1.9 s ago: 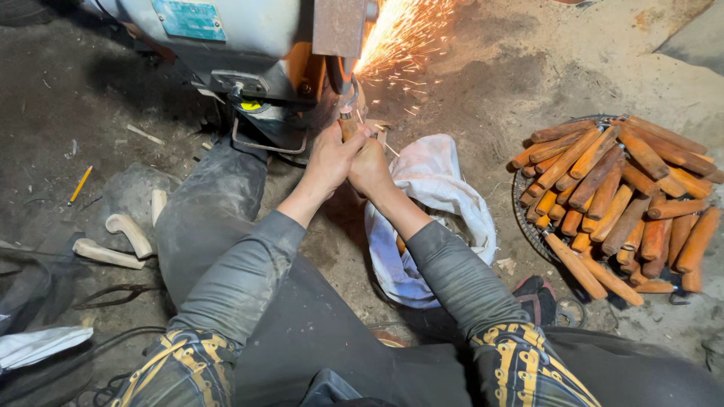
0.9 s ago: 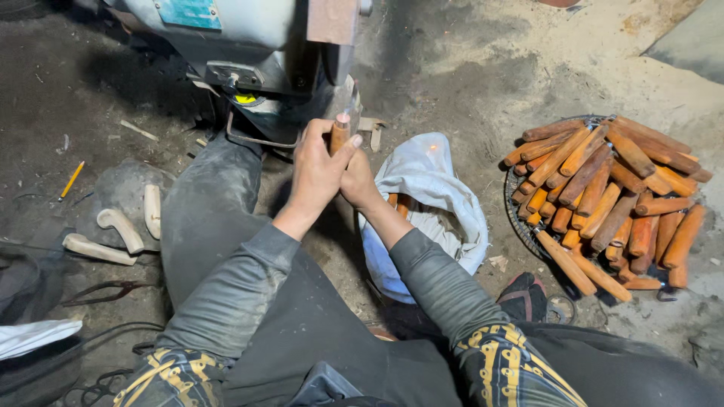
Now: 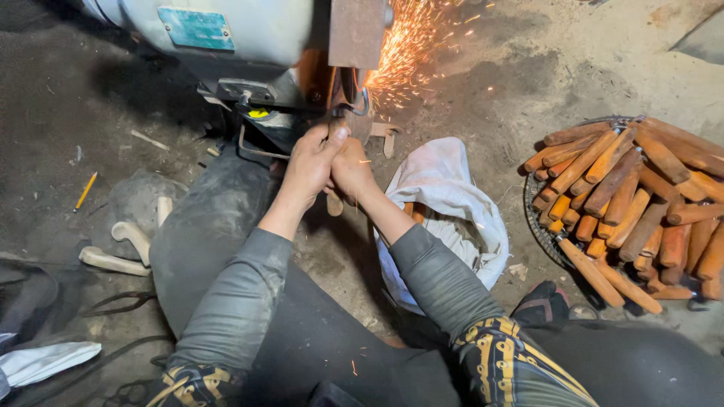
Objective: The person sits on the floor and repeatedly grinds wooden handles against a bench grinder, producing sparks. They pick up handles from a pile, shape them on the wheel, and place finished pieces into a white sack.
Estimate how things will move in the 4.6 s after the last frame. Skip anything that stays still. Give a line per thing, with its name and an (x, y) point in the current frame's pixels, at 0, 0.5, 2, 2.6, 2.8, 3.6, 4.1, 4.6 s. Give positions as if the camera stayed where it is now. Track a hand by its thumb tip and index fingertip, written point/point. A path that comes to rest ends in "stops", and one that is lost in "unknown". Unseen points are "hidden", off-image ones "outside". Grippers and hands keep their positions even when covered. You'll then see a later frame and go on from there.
hook knife with brown wooden handle: (336, 156) (339, 153) (332, 154) (326, 158) (328, 160) (335, 164) (469, 152) (720, 331)
left hand: (342, 129)/(346, 133) (342, 127)/(356, 135) (337, 126)/(337, 129) (334, 126)/(331, 122) (334, 131)/(330, 132) (338, 135)/(332, 142) (417, 193)/(403, 178) (433, 242)/(423, 227)
right hand: (322, 145)/(321, 158) (325, 145)/(324, 149) (315, 143)/(319, 151) (312, 144)/(311, 155) (308, 153)/(311, 160) (315, 157)/(316, 164) (460, 154)/(470, 149) (707, 319)/outside

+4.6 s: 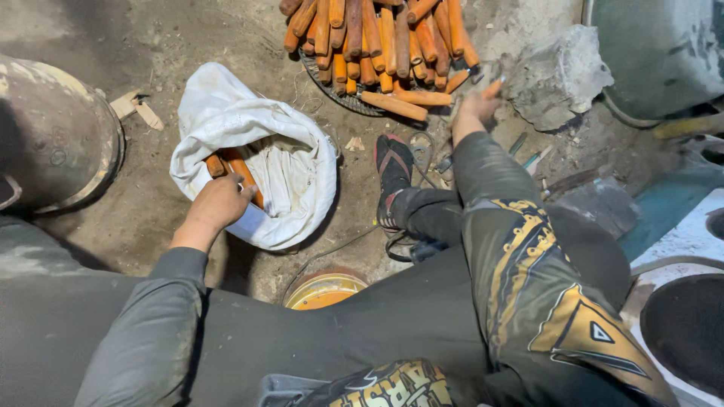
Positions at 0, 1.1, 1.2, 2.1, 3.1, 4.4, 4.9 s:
white sack: (256, 161) (238, 172) (238, 178) (233, 185) (230, 157) (220, 168) (212, 174)
hook knife with orange wooden handle: hidden (229, 186) (229, 186) (200, 184) (135, 173) (170, 195) (170, 195)
hook knife with orange wooden handle: hidden (223, 198) (223, 198) (197, 189) (145, 173) (206, 206) (206, 206)
left hand: (254, 186)/(240, 180) (229, 239)/(226, 237) (233, 238)/(231, 238) (226, 195)/(194, 191) (191, 180)/(167, 158) (190, 175)/(190, 168) (213, 185)/(178, 171)

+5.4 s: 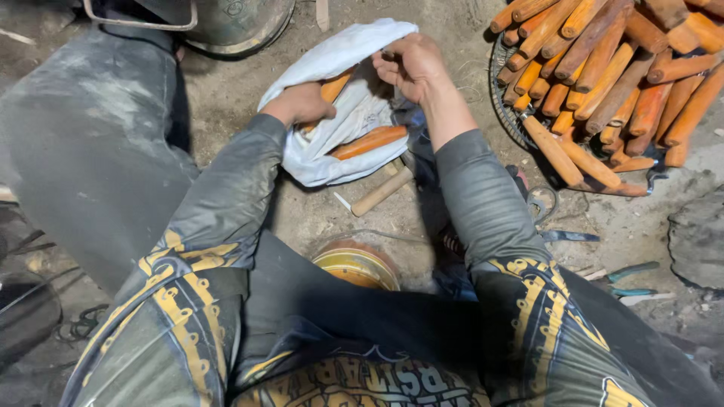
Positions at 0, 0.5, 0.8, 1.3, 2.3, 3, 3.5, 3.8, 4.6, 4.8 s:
hook knife with glossy orange handle: hidden hidden hidden (403, 74) (377, 87) outside (476, 12) (521, 75) (521, 111) (544, 34)
white sack: (345, 104) (356, 90) (362, 79) (360, 91) (361, 82) (363, 101) stops
hook knife with reddish wooden handle: (333, 88) (322, 65) (366, 77) (348, 144) stops
hook knife with orange wooden handle: hidden (307, 73) (362, 144) (359, 113) (363, 177) stops
left hand: (332, 115)/(322, 85) (340, 87)/(325, 54) (360, 98)/(363, 57) (342, 113)/(353, 101) (347, 55)/(349, 49) (349, 24)/(363, 40) (416, 110)/(417, 117) (437, 182)/(422, 178) (464, 180)/(458, 200) (387, 25)/(448, 109)
right hand: (388, 44)/(381, 45) (396, 39)/(383, 8) (375, 55)/(379, 39) (420, 69)/(418, 64) (390, 113)/(384, 89) outside (507, 46)/outside (524, 62)/outside (496, 64)/(552, 30) (484, 66)/(506, 55)

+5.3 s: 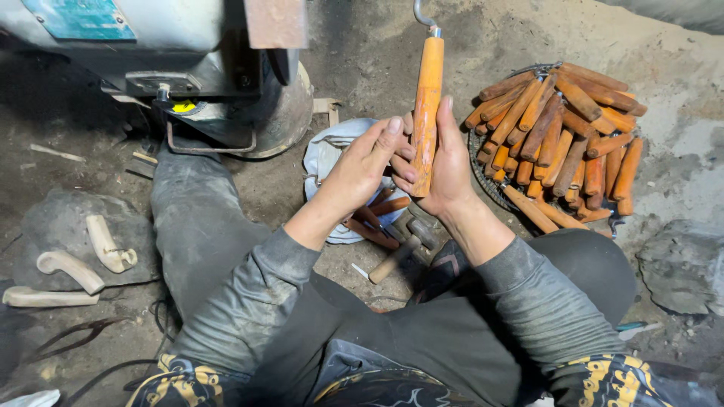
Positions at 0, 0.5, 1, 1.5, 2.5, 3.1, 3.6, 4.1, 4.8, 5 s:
hook knife with glossy orange handle: (427, 111) (440, 163) (342, 77) (318, 53) (311, 54) (311, 51) (308, 51) (320, 48) (308, 49) (307, 48)
left hand: (393, 124)/(414, 128) (378, 157)/(381, 133) (343, 146)/(335, 135) (322, 116)/(310, 129) (293, 111)/(316, 117) (296, 115)/(315, 123) (292, 109)/(310, 119) (310, 120)/(314, 122) (307, 108)/(306, 117) (299, 105)/(310, 117)
right hand: (454, 96)/(412, 132) (447, 131)/(417, 143) (351, 51)/(351, 19) (330, 21)/outside outside outside outside (330, 7)/outside outside outside

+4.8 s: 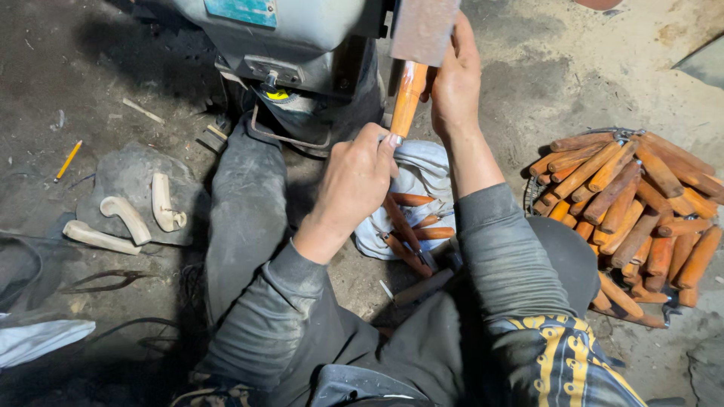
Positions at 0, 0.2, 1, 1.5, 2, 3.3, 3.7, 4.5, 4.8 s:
hook knife with glossy orange handle: (411, 81) (410, 80) (452, 89) (534, 159) (484, 160) (410, 100) (398, 88) (395, 83) (393, 84)
left hand: (396, 137)/(391, 144) (389, 131)/(393, 144) (408, 152)/(412, 157) (481, 206)/(477, 209) (455, 158)/(464, 169) (414, 145)/(403, 160) (405, 120)/(397, 147) (399, 127)/(392, 149) (382, 119)/(395, 143)
right hand: (441, 35)/(437, 7) (435, 28)/outside (479, 77)/(510, 19) (511, 147)/(548, 129) (514, 163)/(457, 176) (436, 59)/(430, 39) (425, 29)/(416, 17) (422, 35)/(412, 22) (415, 31)/(410, 25)

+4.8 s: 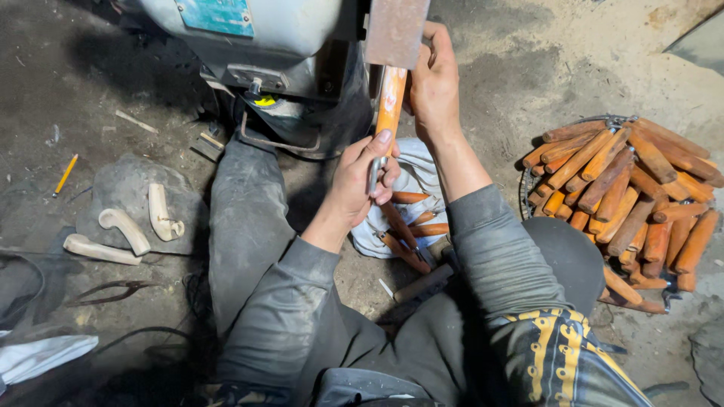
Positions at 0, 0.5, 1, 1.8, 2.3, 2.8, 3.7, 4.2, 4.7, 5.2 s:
hook knife with glossy orange handle: (391, 95) (402, 103) (497, 132) (421, 139) (418, 146) (417, 140) stops
left hand: (382, 132)/(396, 154) (380, 137)/(398, 161) (423, 138)/(427, 162) (436, 124)/(439, 132) (430, 132)/(433, 138) (429, 129)/(433, 136) (431, 124)/(434, 129) (432, 117)/(432, 125) stops
right hand: (412, 41)/(406, 35) (429, 55)/(430, 39) (467, 139)/(468, 140) (401, 151)/(402, 149) (396, 152)/(401, 141) (394, 151)/(397, 149) (398, 151)/(402, 138) (398, 142)/(399, 137) (395, 146)/(395, 144) (395, 143)/(398, 134)

